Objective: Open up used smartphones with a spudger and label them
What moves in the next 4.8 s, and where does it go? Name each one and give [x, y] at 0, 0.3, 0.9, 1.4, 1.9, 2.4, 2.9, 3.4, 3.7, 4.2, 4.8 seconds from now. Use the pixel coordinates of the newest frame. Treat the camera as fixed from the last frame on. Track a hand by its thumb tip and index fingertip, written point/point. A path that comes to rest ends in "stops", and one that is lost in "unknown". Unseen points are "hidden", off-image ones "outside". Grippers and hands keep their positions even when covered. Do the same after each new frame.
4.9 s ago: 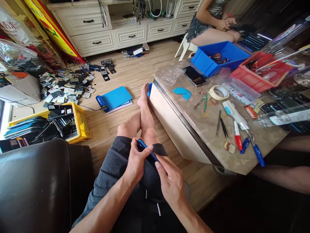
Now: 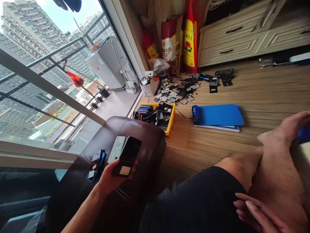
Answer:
smartphone with white label on its screen: [127, 157] [220, 205] [266, 232] outside outside outside outside outside outside outside outside
cracked silver phone back cover: hidden [221, 199] [267, 232] outside outside outside outside outside outside outside outside
thin rubber band: hidden [210, 198] [269, 217] [273, 232] outside outside hidden hidden hidden hidden hidden
left hand: [119, 157]/[130, 158] [204, 213]/[216, 197] [278, 218]/[291, 225] [258, 212]/outside [268, 232]/outside outside [281, 221]/outside [260, 186]/outside [248, 180]/outside [248, 180]/outside [249, 181]/outside

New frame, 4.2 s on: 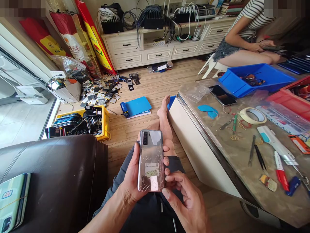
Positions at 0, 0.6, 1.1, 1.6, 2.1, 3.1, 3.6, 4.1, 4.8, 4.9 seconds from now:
smartphone with white label on its screen: [151, 161] [152, 159] [153, 158] [153, 158] [152, 157] [165, 161] [174, 170] [175, 171] [177, 173] [177, 173]
left hand: [137, 142]/[166, 149] [138, 142]/[167, 146] [139, 141]/[167, 145] [139, 141]/[167, 145] [140, 142]/[164, 142] [178, 164]/[154, 133] [183, 160]/[165, 133] [180, 159]/[166, 134] [175, 155]/[169, 136] [175, 154]/[168, 136]
right hand: [165, 187]/[165, 181] [165, 185]/[166, 176] [167, 185]/[168, 177] [168, 183]/[168, 175] [165, 183]/[166, 170] [175, 193]/[162, 166] unknown

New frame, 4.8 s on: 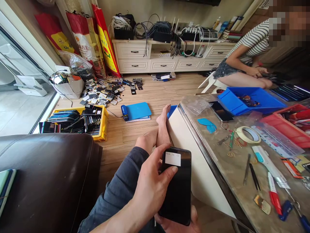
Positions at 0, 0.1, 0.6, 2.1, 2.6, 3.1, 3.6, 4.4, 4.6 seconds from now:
smartphone with white label on its screen: [176, 186] [176, 186] [177, 187] hidden [179, 184] [170, 178] [151, 171] stops

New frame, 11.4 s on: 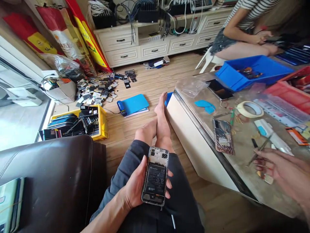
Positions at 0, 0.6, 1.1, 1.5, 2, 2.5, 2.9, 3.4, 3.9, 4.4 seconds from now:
smartphone with white label on its screen: [155, 177] [164, 189] [166, 189] [174, 204] [173, 200] [167, 193] [167, 193] [170, 203] [169, 204] [172, 200]
metal spudger: [260, 150] [198, 160] [208, 166] [190, 158] [207, 168] [236, 175] [218, 174] [189, 172] [189, 177] [190, 180]
left hand: [146, 155]/[173, 175] [154, 162]/[185, 196] [157, 162]/[186, 197] [165, 173]/[197, 214] [164, 172]/[193, 209] [157, 166]/[188, 197] [156, 165]/[187, 196] [165, 178]/[188, 208] [162, 181]/[185, 205] [168, 175]/[188, 195]
right hand: [251, 144]/[245, 150] [185, 163]/[182, 163] [190, 168]/[184, 168] [184, 159]/[182, 164] [205, 159]/[201, 143] [225, 173]/[213, 169] [215, 172]/[210, 171] [188, 162]/[189, 169] [187, 172]/[186, 178] [198, 153]/[192, 168]

